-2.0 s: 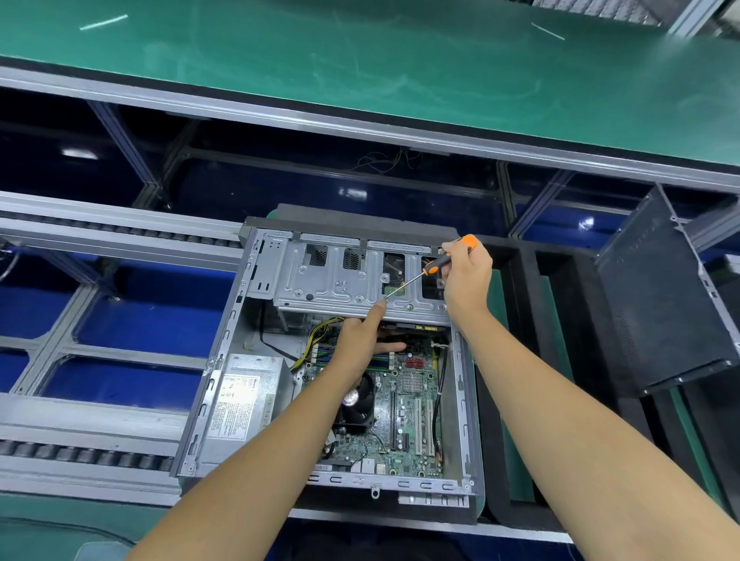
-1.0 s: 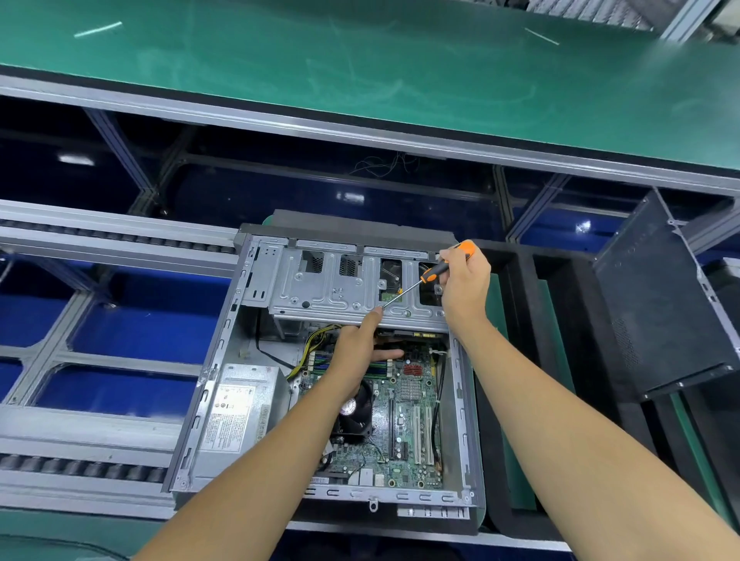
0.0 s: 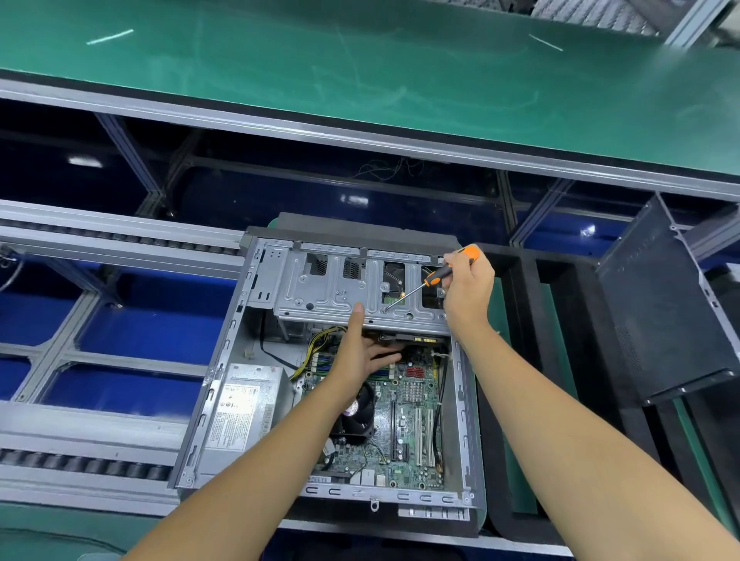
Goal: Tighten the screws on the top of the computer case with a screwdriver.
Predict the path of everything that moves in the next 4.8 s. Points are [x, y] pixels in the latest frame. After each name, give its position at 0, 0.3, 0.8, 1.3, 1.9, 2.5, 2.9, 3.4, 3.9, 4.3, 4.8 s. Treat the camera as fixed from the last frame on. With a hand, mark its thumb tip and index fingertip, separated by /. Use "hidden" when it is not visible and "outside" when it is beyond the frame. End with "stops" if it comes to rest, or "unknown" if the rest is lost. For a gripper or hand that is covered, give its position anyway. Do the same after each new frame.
left hand: [361, 301]/[359, 309] [383, 335]/[357, 345] [392, 315]/[385, 301] [388, 303]/[382, 308] [371, 311]/[388, 311] [361, 318]/[358, 356] [400, 341]/[375, 336] [390, 334]/[382, 344] [392, 334]/[388, 343] [391, 333]/[379, 342] [391, 334]/[377, 341]

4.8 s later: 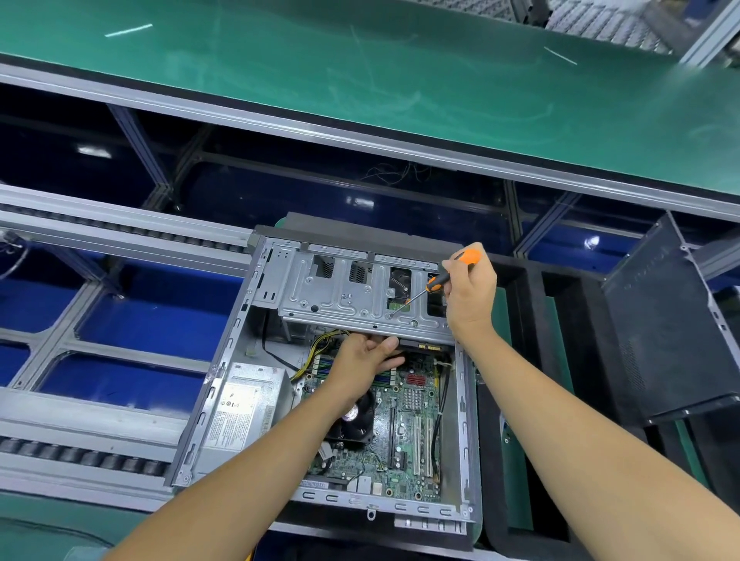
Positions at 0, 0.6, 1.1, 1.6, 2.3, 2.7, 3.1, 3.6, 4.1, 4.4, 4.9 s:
orange and black screwdriver: [435, 283] [402, 270] [398, 280] stops
left hand: [395, 340]/[380, 347] [396, 339]/[393, 343] [395, 338]/[392, 341] [394, 338]/[393, 340] [394, 339]/[389, 344] [394, 340]/[393, 343] stops
right hand: [448, 261]/[455, 270] [403, 260]/[404, 263] [412, 262]/[406, 260] [405, 260]/[391, 259] [402, 264]/[409, 264] [411, 265]/[397, 262] [411, 266]/[394, 265] [393, 269]/[380, 263] [385, 261]/[392, 260] [399, 269]/[385, 267] [389, 261]/[391, 256]

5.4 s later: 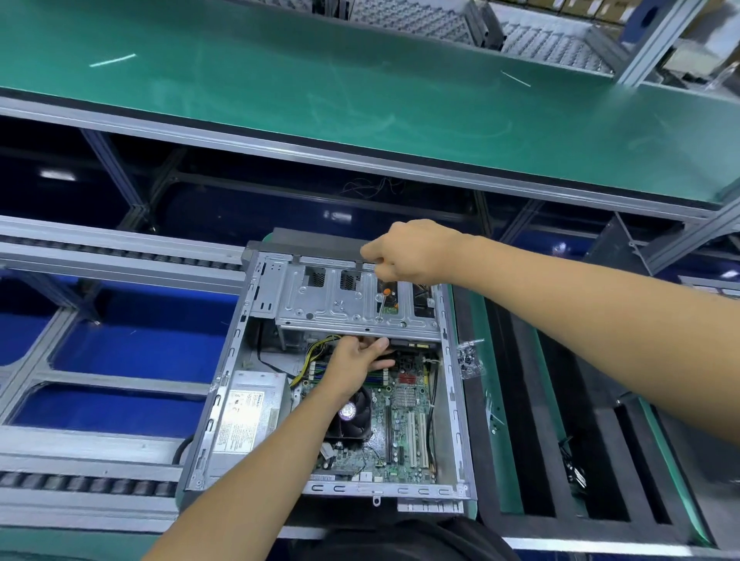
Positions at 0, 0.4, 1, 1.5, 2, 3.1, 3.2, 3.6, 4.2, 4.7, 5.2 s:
orange and black screwdriver: [386, 289] [388, 286] [383, 288] [384, 287] [389, 279] [407, 259] [410, 259] [420, 255] [434, 242] stops
left hand: [385, 341]/[386, 343] [386, 341]/[386, 341] [384, 341]/[383, 344] [380, 354]/[367, 361] [336, 301]/[335, 296] [340, 274]/[343, 272] [346, 275]/[348, 275] [355, 271]/[358, 271] [368, 252]/[372, 256] [369, 257]/[374, 259] [381, 271]/[387, 268]
right hand: [384, 265]/[393, 265] [394, 269]/[392, 268] [391, 268]/[386, 268] [393, 272]/[388, 270] [404, 265]/[410, 266] [429, 247]/[433, 251] [432, 247]/[436, 252] [444, 246]/[450, 250] [454, 236]/[465, 239] [453, 235]/[464, 237] [455, 234]/[465, 233]

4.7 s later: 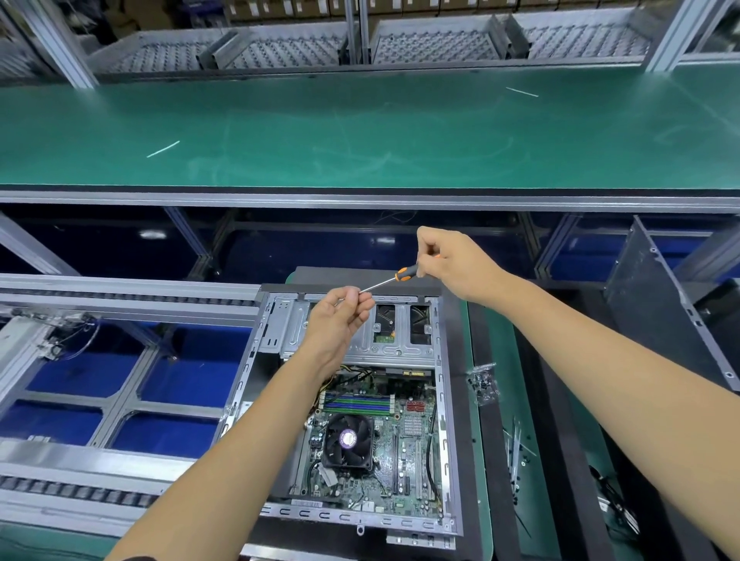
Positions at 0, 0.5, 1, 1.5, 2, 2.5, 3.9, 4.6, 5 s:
orange and black screwdriver: [404, 274] [407, 274] [391, 285] [381, 293] [376, 297] [375, 301] [372, 293] stops
left hand: [353, 292]/[360, 293] [367, 304]/[369, 302] [372, 316]/[376, 318] [379, 323]/[377, 322] [383, 323]/[379, 319] [383, 323]/[375, 317] [386, 311]/[379, 294] stops
right hand: [423, 266]/[429, 268] [423, 265]/[429, 264] [395, 275]/[400, 273] [384, 283]/[385, 282] [365, 279]/[371, 268] [368, 277]/[375, 275] [370, 281]/[363, 279] [366, 274]/[378, 273] [372, 276]/[369, 276]

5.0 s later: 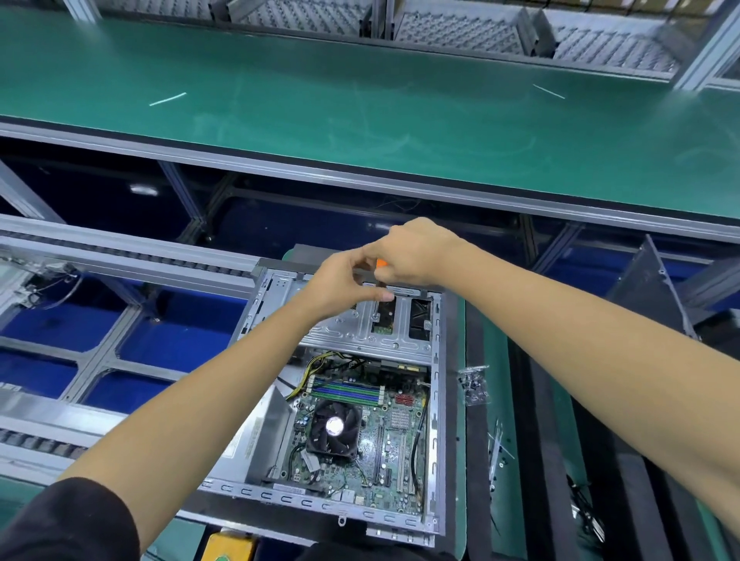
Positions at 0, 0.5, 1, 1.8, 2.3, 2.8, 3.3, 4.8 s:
orange and black screwdriver: [380, 275] [379, 277] [380, 280] [379, 282] [380, 282] [376, 284] [387, 289] [426, 310]
left hand: [393, 297]/[384, 279] [395, 302]/[386, 283] [399, 296]/[379, 286] [390, 295]/[381, 286] [388, 293]/[377, 290] [390, 300]/[373, 286] [342, 320]/[336, 309] [365, 306]/[368, 305]
right hand: [380, 263]/[377, 262] [379, 264]/[387, 263] [380, 268]/[387, 267] [377, 272]/[367, 261] [374, 276]/[373, 263] [378, 277]/[368, 272] [389, 273]/[391, 267] [454, 308]/[460, 314]

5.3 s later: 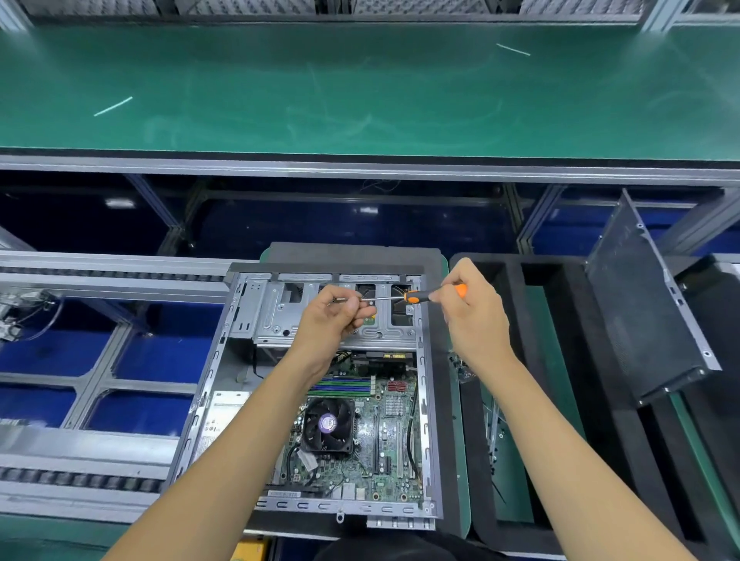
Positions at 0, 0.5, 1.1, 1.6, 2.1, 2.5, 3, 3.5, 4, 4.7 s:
orange and black screwdriver: [414, 297] [431, 279] [416, 268] [417, 273] [414, 275] [415, 272] [418, 271] [411, 269] [411, 266] [420, 264]
left hand: [357, 301]/[359, 299] [383, 293]/[388, 292] [411, 308]/[406, 306] [421, 304]/[411, 292] [409, 298]/[412, 297] [420, 286]/[418, 287] [417, 283]/[413, 281] [418, 284]/[416, 273] [435, 285]/[420, 274] [422, 273]/[419, 264]
right hand: [441, 288]/[447, 295] [448, 271]/[459, 270] [418, 256]/[426, 251] [417, 253]/[426, 246] [421, 263]/[418, 255] [409, 265]/[402, 249] [422, 264]/[417, 258] [417, 255]/[413, 250] [410, 255]/[412, 251] [419, 262]/[420, 248]

